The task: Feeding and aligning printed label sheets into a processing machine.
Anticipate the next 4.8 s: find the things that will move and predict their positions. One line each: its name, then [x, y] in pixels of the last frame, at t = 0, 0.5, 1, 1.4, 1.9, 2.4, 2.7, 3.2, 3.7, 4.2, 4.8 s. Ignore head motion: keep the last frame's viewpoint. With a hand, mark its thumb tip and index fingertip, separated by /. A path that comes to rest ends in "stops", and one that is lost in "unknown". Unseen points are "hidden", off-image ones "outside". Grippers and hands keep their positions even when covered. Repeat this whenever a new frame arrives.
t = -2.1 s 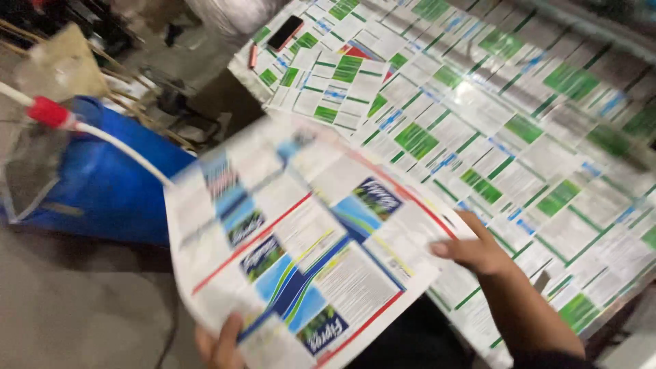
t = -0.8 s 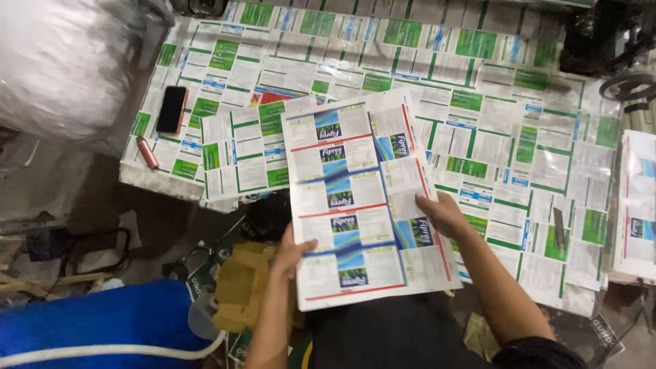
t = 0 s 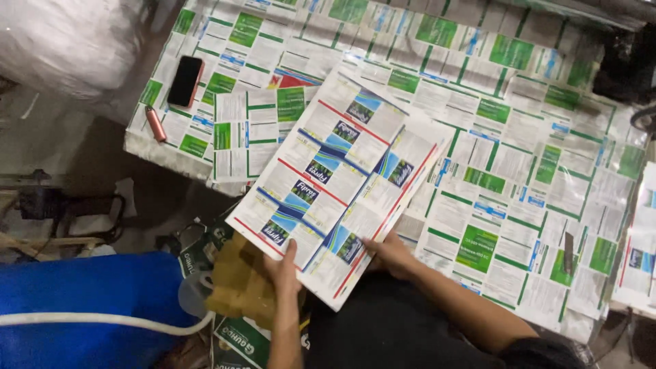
stack of printed Fipros label sheets: [338, 184] [317, 197] [322, 188] [380, 112] [394, 114] [373, 179] [366, 177] [365, 182] [373, 151] [386, 106] [399, 108]
left hand: [292, 244]/[277, 238] [267, 243]/[257, 235] [272, 240]/[253, 228] [283, 181]/[259, 167] [293, 180]/[279, 169] [300, 210]/[294, 202] [299, 210]/[290, 202] [297, 212]/[288, 204] [294, 204]/[272, 192] [289, 153]/[252, 139] [280, 148]/[253, 133]
right hand: [376, 234]/[381, 229] [382, 134]/[405, 126] [395, 145]/[403, 138] [482, 144]/[501, 138] [502, 136]/[520, 124] [446, 143]/[461, 138] [446, 141]/[466, 133] [452, 148]/[467, 143] [471, 156]/[481, 158] [473, 139]/[483, 135] [515, 118]/[549, 101]

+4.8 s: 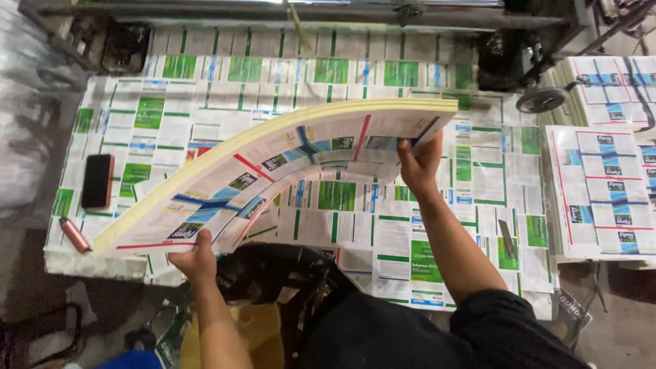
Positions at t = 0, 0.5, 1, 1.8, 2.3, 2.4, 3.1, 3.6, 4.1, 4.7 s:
stack of printed Fipros label sheets: [302, 159] [287, 161] [304, 221] [301, 217] [297, 219] [299, 221] [301, 222] [304, 223] [302, 228] [295, 229]
left hand: [204, 229]/[172, 222] [207, 239]/[181, 238] [242, 267]/[236, 261] [243, 267]/[239, 263] [238, 271]/[236, 268] [237, 271]/[235, 268] [237, 273]/[235, 271] [237, 275]/[235, 272] [234, 278]/[233, 274] [234, 279]/[231, 271]
right hand: [404, 141]/[424, 119] [390, 150]/[403, 134] [367, 161]/[380, 152] [376, 167]/[391, 162] [373, 168]/[392, 160] [376, 169]/[392, 164] [377, 169]/[391, 161] [376, 170]/[391, 166] stops

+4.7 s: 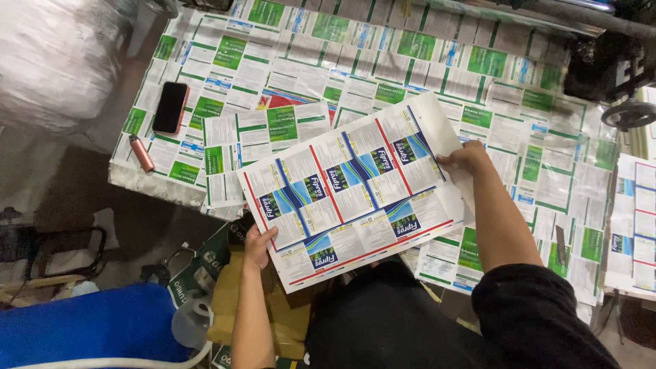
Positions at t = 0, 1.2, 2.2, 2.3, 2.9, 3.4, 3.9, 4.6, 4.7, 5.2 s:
stack of printed Fipros label sheets: [351, 193] [288, 112] [281, 85] [282, 81] [287, 86] [452, 143] stops
stack of printed Fipros label sheets: [633, 228] [633, 228] [633, 228] [633, 228] [633, 228] [633, 228] [633, 228] [648, 235] [651, 233] outside
left hand: [276, 228]/[274, 220] [273, 192]/[266, 187] [274, 165]/[273, 167] [276, 160]/[273, 161] [249, 157]/[261, 146] [422, 248]/[419, 245] [616, 304]/[606, 292] [615, 284]/[602, 281] [621, 286]/[611, 285] [635, 287]/[625, 283]
right hand: [438, 159]/[454, 159] [329, 36]/[333, 15] [308, 16]/[304, 13] [305, 31]/[301, 20] [602, 241]/[624, 245] outside outside outside outside outside

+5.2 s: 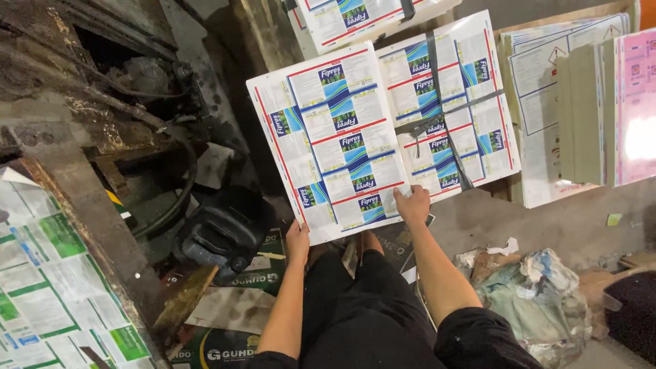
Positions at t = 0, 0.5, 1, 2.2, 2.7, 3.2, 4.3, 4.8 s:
stack of printed Fipros label sheets: [330, 141] [334, 135] [339, 133] [338, 136] [325, 200] outside outside outside
left hand: [305, 222]/[305, 215] [312, 214]/[313, 209] [316, 212]/[319, 207] [312, 195]/[300, 186] [300, 276]/[278, 248] outside outside outside
right hand: [395, 190]/[413, 187] [401, 176]/[421, 176] [401, 164]/[411, 163] [394, 169]/[397, 164] [382, 219]/[382, 207] unknown

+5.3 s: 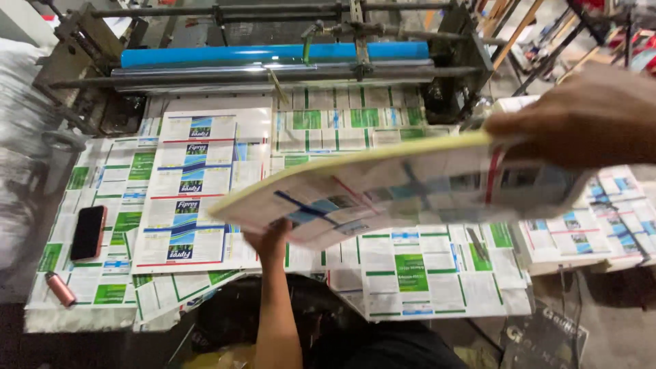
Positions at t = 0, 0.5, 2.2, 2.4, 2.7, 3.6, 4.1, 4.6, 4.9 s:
stack of printed Fipros label sheets: [384, 195] [374, 201] [364, 175] [364, 169] [371, 164] [362, 226] [358, 247] stops
left hand: [287, 221]/[259, 203] [331, 284]/[309, 279] unknown
right hand: [509, 157]/[504, 145] [455, 127]/[459, 116] [450, 177]/[454, 165] [448, 174]/[451, 165] [457, 164]/[459, 152] [427, 189]/[432, 180] [412, 197]/[420, 182] [407, 190]/[418, 180] [402, 185]/[407, 180]

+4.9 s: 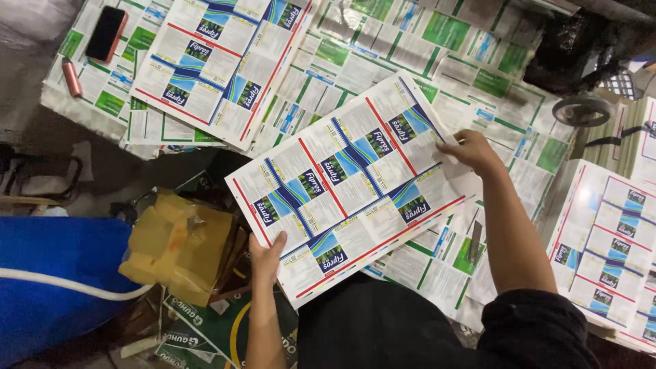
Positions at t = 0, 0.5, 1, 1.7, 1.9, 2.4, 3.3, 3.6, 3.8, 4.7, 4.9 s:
stack of printed Fipros label sheets: [348, 187] [347, 191] [344, 190] [345, 191] [343, 189] [346, 193] [341, 186] [340, 190] [362, 166] [380, 133] [372, 142]
left hand: [284, 233]/[271, 226] [282, 237]/[274, 229] [280, 237]/[274, 228] [280, 237]/[274, 228] [278, 237]/[273, 228] [280, 241]/[275, 233] [277, 240]/[272, 231] [277, 249]/[270, 237] [323, 233]/[318, 227] [317, 203]/[332, 196] [252, 174]/[289, 175]
right hand: [436, 151]/[447, 147] [432, 153]/[458, 144] [428, 152]/[452, 143] [425, 140]/[444, 133] [420, 135]/[440, 129] [429, 143]/[446, 132] [419, 141]/[440, 125] [424, 130]/[440, 116] [432, 75]/[438, 63] [422, 200]/[423, 194] [417, 207]/[418, 200]

